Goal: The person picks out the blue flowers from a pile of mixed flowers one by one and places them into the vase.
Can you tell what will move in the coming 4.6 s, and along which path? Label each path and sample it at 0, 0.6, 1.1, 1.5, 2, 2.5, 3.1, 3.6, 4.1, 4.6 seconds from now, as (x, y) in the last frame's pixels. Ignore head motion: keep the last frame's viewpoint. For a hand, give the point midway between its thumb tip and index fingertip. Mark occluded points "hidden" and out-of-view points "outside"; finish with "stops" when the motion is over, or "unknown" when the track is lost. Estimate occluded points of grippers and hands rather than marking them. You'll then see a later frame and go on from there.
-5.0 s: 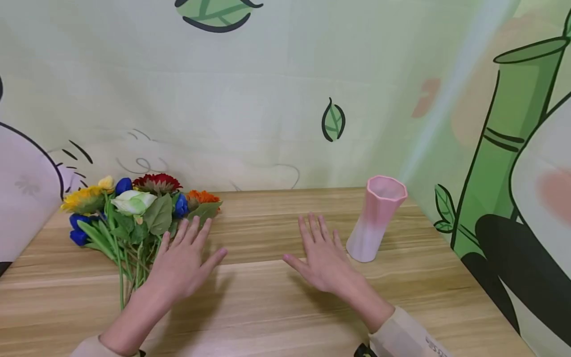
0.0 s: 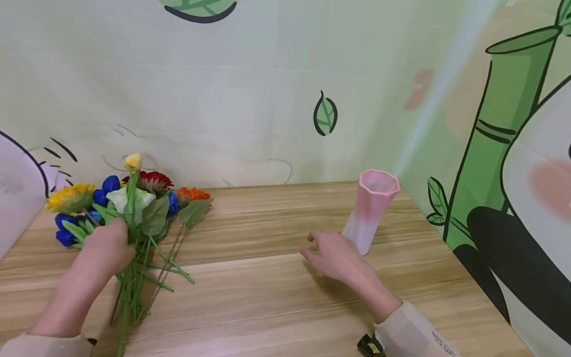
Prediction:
yellow tulip: (133, 163) (170, 168) (174, 177) (178, 185) stops
yellow sunflower: (70, 198) (70, 198) (70, 198) (70, 198) (70, 198) (70, 198) (71, 196) (70, 195) (88, 173) (133, 162)
left hand: (136, 236) (151, 235) unknown

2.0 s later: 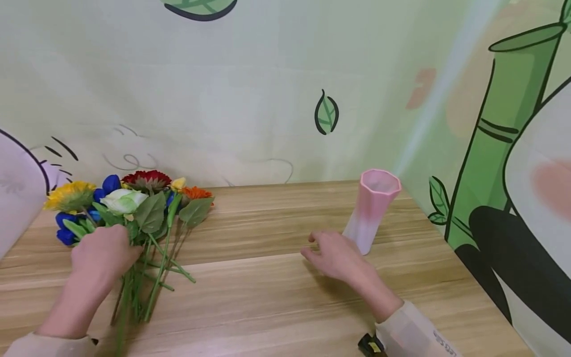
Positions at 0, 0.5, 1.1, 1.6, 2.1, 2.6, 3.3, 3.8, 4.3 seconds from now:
yellow sunflower: (70, 196) (70, 196) (72, 196) (70, 194) (88, 172) (134, 161) (183, 181) stops
left hand: (143, 247) (142, 249) (136, 250) (137, 243) (126, 233) (152, 240) (171, 252) (172, 247) (140, 232)

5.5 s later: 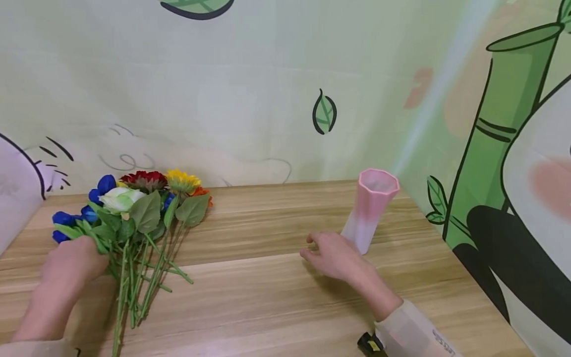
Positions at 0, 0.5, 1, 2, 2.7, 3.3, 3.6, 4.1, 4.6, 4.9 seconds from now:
blue tulip: (79, 234) (87, 237) (91, 237) (102, 215) (169, 210) (199, 211) (215, 214) (237, 218) (250, 219) (255, 218)
right hand: (299, 242) (301, 245) (301, 244) (299, 243) (297, 242) (289, 243) (282, 242) (270, 245) (259, 254) (257, 257)

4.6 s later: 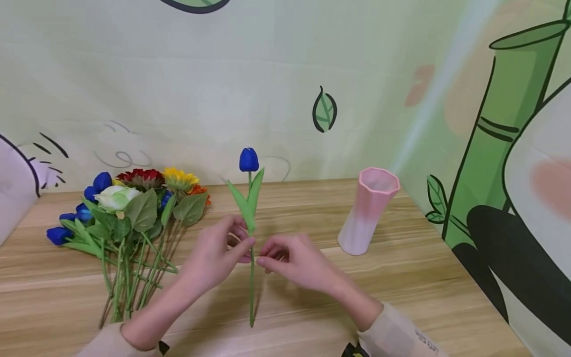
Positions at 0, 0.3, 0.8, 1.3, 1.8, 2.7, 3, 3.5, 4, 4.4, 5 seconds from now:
blue tulip: (250, 219) (255, 219) (255, 220) (252, 221) (255, 223) (261, 224) (268, 220) (279, 217) (275, 219) (266, 226) (261, 227)
left hand: (254, 230) (258, 229) (257, 224) (255, 226) (257, 226) (260, 228) (257, 228) (240, 233) (225, 234) stops
right hand: (258, 254) (256, 257) (258, 260) (256, 264) (258, 248) (262, 243) (269, 237) (282, 230) (286, 225) (282, 223) (280, 217)

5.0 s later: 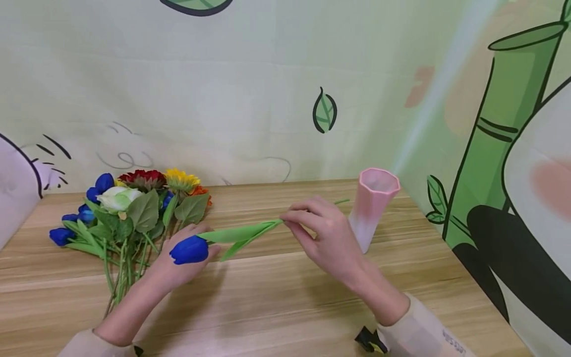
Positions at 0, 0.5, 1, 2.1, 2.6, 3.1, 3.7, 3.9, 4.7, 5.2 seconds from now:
blue tulip: (262, 227) (268, 221) (288, 198) (324, 161) (340, 153) (347, 151) (356, 160) (355, 158) (364, 168) (366, 173)
right hand: (281, 217) (287, 210) (303, 191) (333, 167) (341, 164) (346, 164) (347, 173) (348, 165) (353, 173) (355, 180)

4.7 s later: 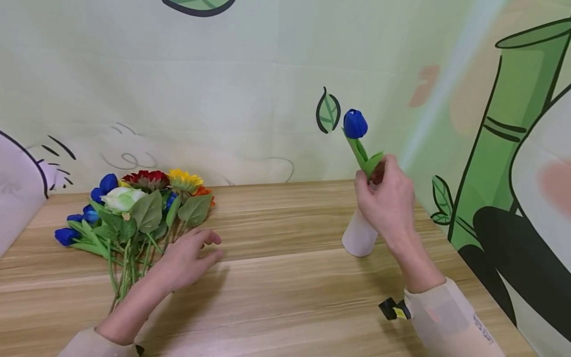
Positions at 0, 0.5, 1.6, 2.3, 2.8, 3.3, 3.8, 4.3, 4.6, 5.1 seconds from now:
blue tulip: (368, 169) (370, 173) (367, 175) (353, 173) (353, 177) stops
pink and white vase: (360, 231) (360, 231) (360, 231) (347, 223) (360, 205) stops
left hand: (226, 242) (226, 242) (228, 242) (226, 242) (225, 242) (226, 243) (224, 241) (223, 239) (217, 236) (197, 228)
right hand: (357, 173) (359, 181) (354, 183) (339, 181) (342, 173) (345, 165) (310, 197) (292, 234) (290, 238) (293, 239)

